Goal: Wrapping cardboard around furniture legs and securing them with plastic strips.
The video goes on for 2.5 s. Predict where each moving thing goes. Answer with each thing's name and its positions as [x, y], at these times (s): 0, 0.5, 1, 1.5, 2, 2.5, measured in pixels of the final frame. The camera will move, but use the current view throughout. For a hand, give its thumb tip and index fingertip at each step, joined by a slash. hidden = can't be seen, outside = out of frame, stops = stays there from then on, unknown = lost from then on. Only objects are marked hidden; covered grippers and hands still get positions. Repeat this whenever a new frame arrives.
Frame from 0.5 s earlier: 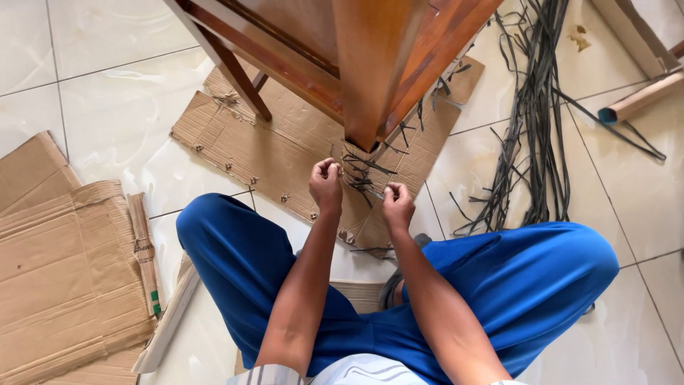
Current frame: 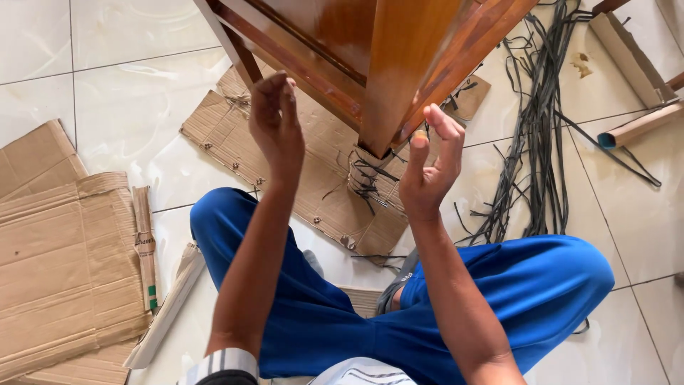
brown wooden chair: [358, 59] [355, 39] [340, 16] outside outside [358, 23]
flat cardboard mat with knotted ties: [321, 155] [321, 155] [321, 155] [327, 120] [337, 127] [330, 123]
left hand: [288, 88]/[286, 78] [217, 15]/[186, 0] outside outside [226, 20]/[229, 19] [387, 135]/[329, 109]
right hand: [418, 135]/[428, 109] [382, 125]/[392, 113] [381, 119]/[393, 102] [398, 72]/[413, 52] [484, 2]/outside [478, 29]/[504, 8]

